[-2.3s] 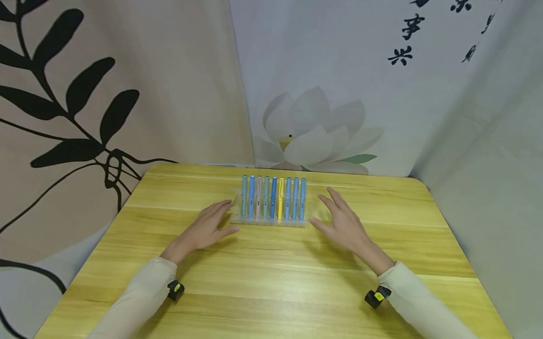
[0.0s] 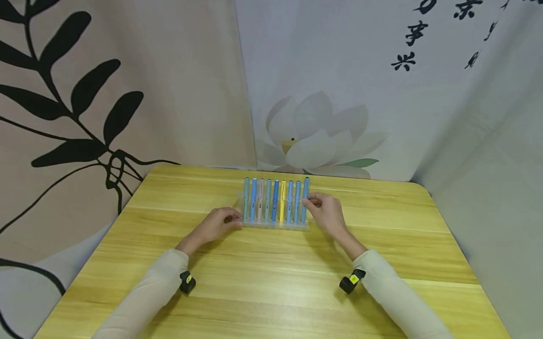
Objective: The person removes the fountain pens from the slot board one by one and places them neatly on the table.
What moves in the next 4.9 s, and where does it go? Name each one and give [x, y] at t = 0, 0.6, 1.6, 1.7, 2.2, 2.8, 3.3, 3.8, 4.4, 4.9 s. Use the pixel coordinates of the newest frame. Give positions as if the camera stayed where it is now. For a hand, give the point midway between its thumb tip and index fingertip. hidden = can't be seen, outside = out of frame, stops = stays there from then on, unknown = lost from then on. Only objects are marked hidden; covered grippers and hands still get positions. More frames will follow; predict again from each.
light blue fountain pen: [305, 201] [321, 197] [335, 216] [336, 218] [337, 225] [336, 229] [335, 230] [337, 234] stops
right hand: [299, 198] [314, 195] [328, 212] [329, 214] [332, 220] [330, 225] [329, 226] [323, 212] [298, 207] [292, 205]

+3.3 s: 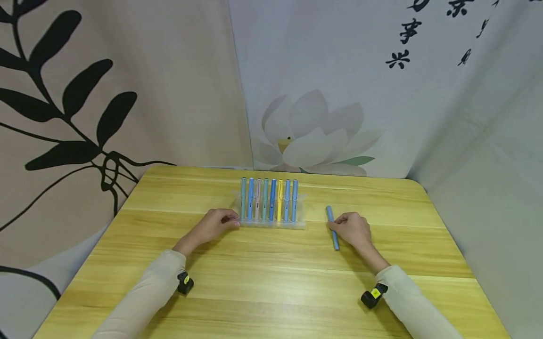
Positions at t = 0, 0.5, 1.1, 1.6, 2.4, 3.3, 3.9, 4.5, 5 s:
light blue fountain pen: [294, 202] [294, 202] [294, 202] [294, 201] [296, 200] [307, 194] [323, 198] [336, 205] [342, 215]
right hand: [327, 224] [320, 211] [295, 206] [289, 204] [289, 201] [300, 195] [316, 198] [329, 205] [335, 214]

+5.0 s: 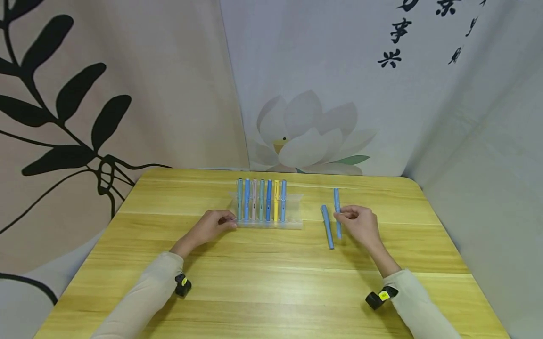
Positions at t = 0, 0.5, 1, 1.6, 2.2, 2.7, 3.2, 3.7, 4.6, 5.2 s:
light blue fountain pen: [338, 214] [339, 223] [337, 226] [335, 226] [334, 227] [335, 234] stops
right hand: [332, 213] [332, 221] [332, 224] [330, 225] [329, 225] [327, 214] [312, 207] [294, 206] [278, 203] [277, 204]

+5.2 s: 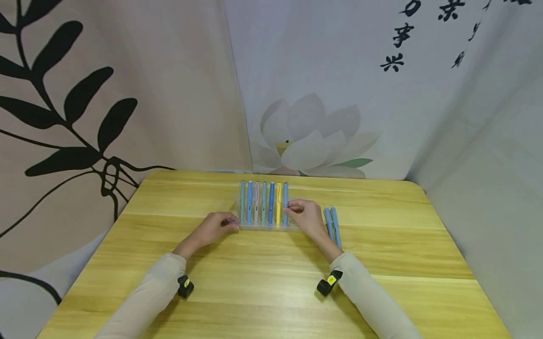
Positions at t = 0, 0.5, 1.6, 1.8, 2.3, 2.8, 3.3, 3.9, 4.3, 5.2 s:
light blue fountain pen: [285, 204] [290, 199] [328, 208] [335, 210] [345, 217] [346, 225] [346, 230] [344, 233] stops
right hand: [279, 207] [284, 200] [320, 205] [327, 207] [338, 214] [341, 221] [340, 224] [339, 227] [339, 223] [308, 210]

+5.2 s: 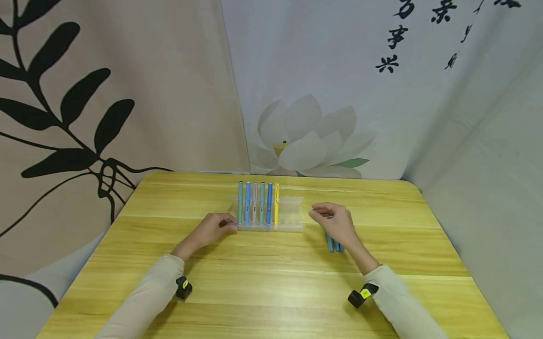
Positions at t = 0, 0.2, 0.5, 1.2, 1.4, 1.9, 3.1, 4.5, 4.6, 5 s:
yellow fountain pen: [277, 204] [277, 204] [277, 204] [276, 204] [276, 204] [276, 203] [306, 198] [349, 214] [351, 216] [353, 223]
right hand: [306, 210] [298, 209] [286, 210] [271, 207] [270, 207] [270, 207] [298, 198] [341, 214] [343, 215] [345, 221]

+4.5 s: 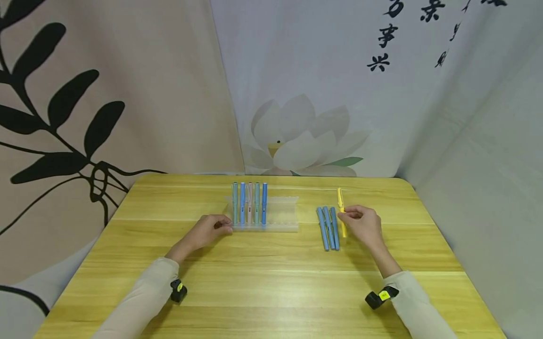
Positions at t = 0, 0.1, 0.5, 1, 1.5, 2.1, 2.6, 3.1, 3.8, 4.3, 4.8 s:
yellow fountain pen: [343, 213] [344, 215] [346, 222] [346, 226] [342, 227] stops
right hand: [336, 212] [338, 214] [339, 220] [339, 224] [337, 226] [333, 214] [309, 208] [287, 208] [263, 208] [258, 206] [258, 205]

